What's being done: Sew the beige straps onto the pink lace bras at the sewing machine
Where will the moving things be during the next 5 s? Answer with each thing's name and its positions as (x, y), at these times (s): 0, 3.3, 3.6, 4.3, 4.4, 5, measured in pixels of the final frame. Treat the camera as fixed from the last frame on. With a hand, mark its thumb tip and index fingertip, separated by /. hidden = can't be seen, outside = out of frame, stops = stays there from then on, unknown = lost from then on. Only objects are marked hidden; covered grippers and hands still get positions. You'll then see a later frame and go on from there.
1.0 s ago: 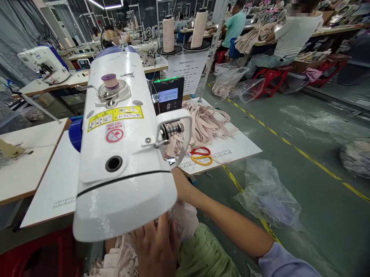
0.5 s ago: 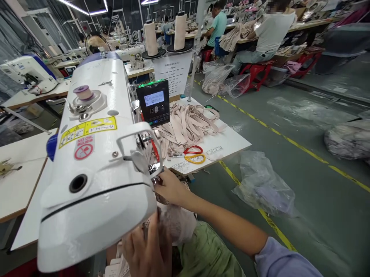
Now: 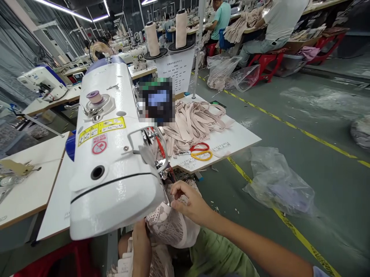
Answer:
pink lace bra: (172, 225) hidden (169, 236) (160, 251) (161, 250) (159, 244)

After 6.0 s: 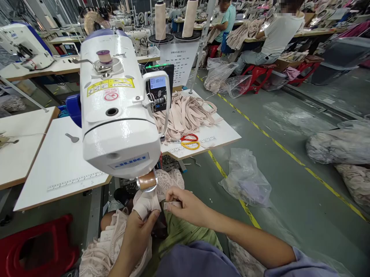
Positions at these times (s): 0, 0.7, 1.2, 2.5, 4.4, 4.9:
pink lace bra: (146, 206) (153, 207) (155, 213) (133, 194) (144, 194) (149, 189)
left hand: (160, 207)/(163, 198) (164, 206)/(164, 215) (163, 200)/(160, 211) (144, 199)/(149, 186) (149, 194)/(146, 175) (150, 194)/(145, 177)
right hand: (171, 207)/(168, 205) (168, 209)/(166, 206) (164, 205)/(166, 206) (154, 181)/(155, 184) unknown

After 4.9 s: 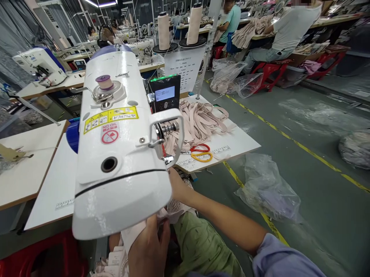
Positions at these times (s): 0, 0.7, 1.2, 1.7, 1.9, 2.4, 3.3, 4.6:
pink lace bra: (159, 215) (158, 212) (156, 216) (195, 240) (166, 240) (155, 244) hidden (145, 254)
red and yellow scissors: (198, 153) (198, 153) (198, 153) (198, 153) (198, 153) (198, 153) (193, 154) (195, 260)
left hand: (160, 221)/(154, 200) (164, 222)/(155, 199) (163, 228)/(139, 206) unknown
right hand: (154, 180)/(145, 170) (155, 177)/(151, 171) (165, 185)/(164, 176) (189, 229)/(186, 235) (176, 257)/(182, 264) (171, 243)/(168, 231) (197, 153)/(194, 150) (207, 275)/(192, 248)

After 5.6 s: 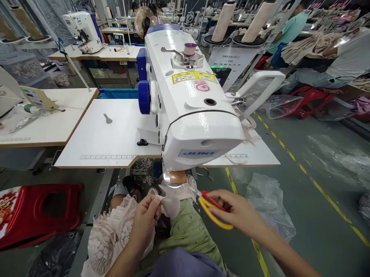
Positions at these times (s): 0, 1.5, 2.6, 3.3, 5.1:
pink lace bra: (164, 205) (164, 185) (167, 187) (169, 182) (199, 206)
red and yellow scissors: (210, 205) (216, 146) stops
left hand: (158, 195)/(161, 207) (179, 208)/(169, 185) (171, 193)/(173, 173) (169, 195)/(173, 175) (184, 233)/(173, 204)
right hand: (208, 201)/(204, 194) (185, 171)/(183, 168) unknown

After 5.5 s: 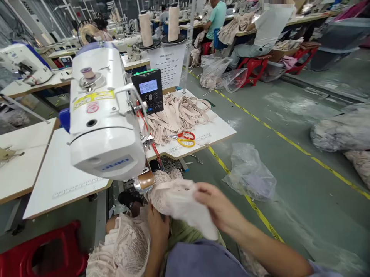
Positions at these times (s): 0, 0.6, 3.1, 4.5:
pink lace bra: (180, 202) (177, 182) hidden hidden
pink lace bra: hidden hidden (180, 200) (163, 194)
beige strap: hidden hidden (171, 138) (150, 178)
left hand: (160, 212)/(159, 201) (159, 198)/(156, 189) (161, 197)/(162, 195) (143, 192)/(143, 180)
right hand: (197, 192)/(194, 193) (193, 168)/(198, 162) (165, 142)/(165, 149) (148, 165)/(151, 166)

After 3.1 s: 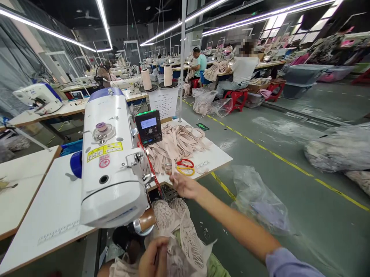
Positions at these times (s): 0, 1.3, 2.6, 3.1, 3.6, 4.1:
pink lace bra: (186, 245) (167, 238) (163, 247) (165, 244) (165, 241) (162, 236)
beige strap: (172, 169) (152, 217) hidden hidden hidden hidden
left hand: (165, 241)/(166, 238) (146, 234)/(145, 218) (145, 225)/(150, 220) (146, 226)/(150, 220) (144, 230)/(147, 224) (140, 235)/(142, 230)
right hand: (167, 174)/(167, 180) (150, 200)/(153, 201) unknown

